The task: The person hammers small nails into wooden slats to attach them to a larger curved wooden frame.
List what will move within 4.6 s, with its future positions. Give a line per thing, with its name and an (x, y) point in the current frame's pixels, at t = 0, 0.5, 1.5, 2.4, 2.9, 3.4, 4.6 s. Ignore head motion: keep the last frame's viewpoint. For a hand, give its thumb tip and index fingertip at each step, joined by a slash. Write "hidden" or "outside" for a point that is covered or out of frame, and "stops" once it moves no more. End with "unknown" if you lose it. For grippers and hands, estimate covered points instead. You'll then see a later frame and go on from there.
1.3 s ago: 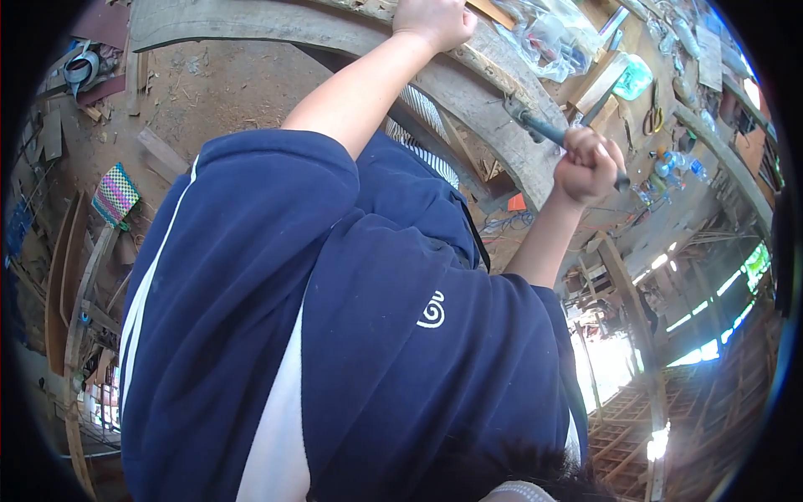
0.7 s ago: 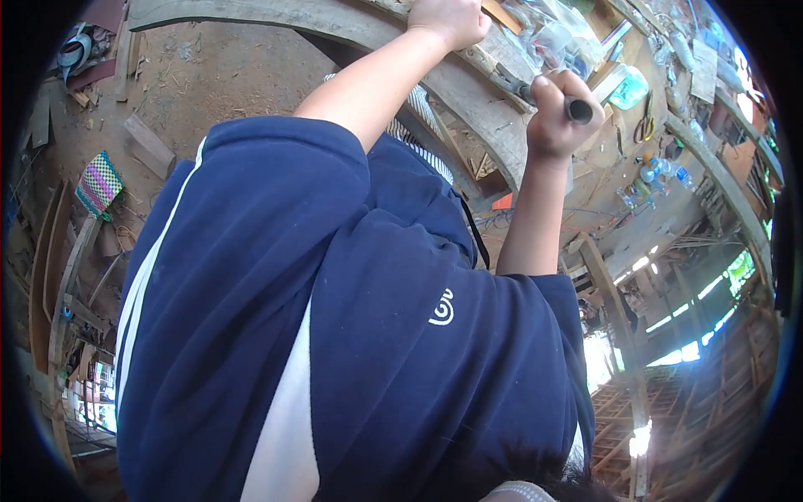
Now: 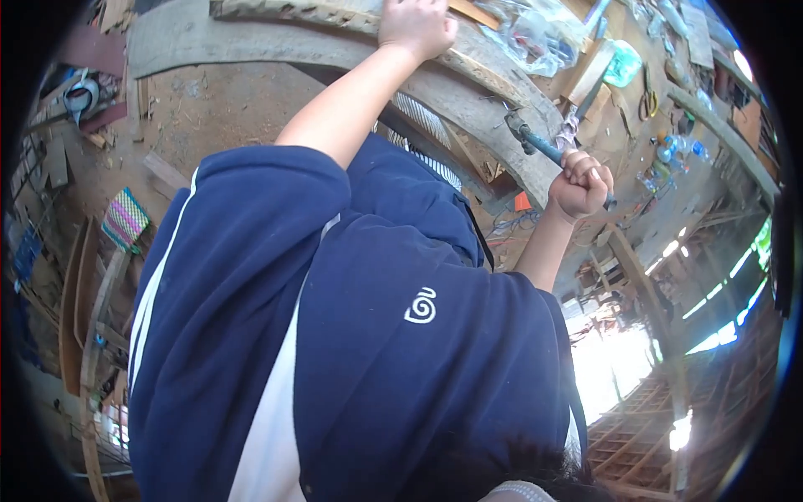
claw hammer with blue metal handle: (550, 151) (566, 176) (552, 232) (506, 240) (498, 241) (519, 234) (543, 212)
left hand: (450, 20)/(438, 7) (443, 15)/(441, 9) (514, 179)/(509, 160) (471, 189)/(463, 173) (466, 185)/(458, 171) (464, 173)/(462, 167) (517, 227)/(536, 170)
right hand: (594, 176)/(587, 186) (592, 184)/(582, 196) (549, 250)/(550, 261) (487, 246)/(496, 255) (478, 243)/(488, 252) (538, 229)/(527, 236) (553, 239)/(553, 227)

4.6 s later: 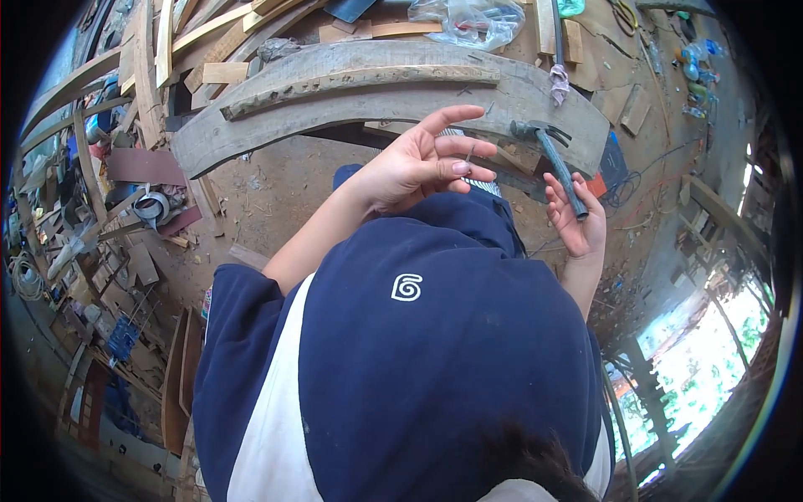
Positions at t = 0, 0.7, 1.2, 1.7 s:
claw hammer with blue metal handle: (556, 163) (526, 162) (498, 143) (485, 137)
small metal nail: (469, 156) (456, 113) (452, 110) (450, 103)
left hand: (468, 164)/(477, 112) (453, 114)/(455, 110) (450, 111)/(448, 108) (446, 109)/(443, 100)
right hand: (578, 185)/(574, 173) (524, 181)/(518, 177) (495, 173)/(493, 174) (482, 168)/(482, 169)

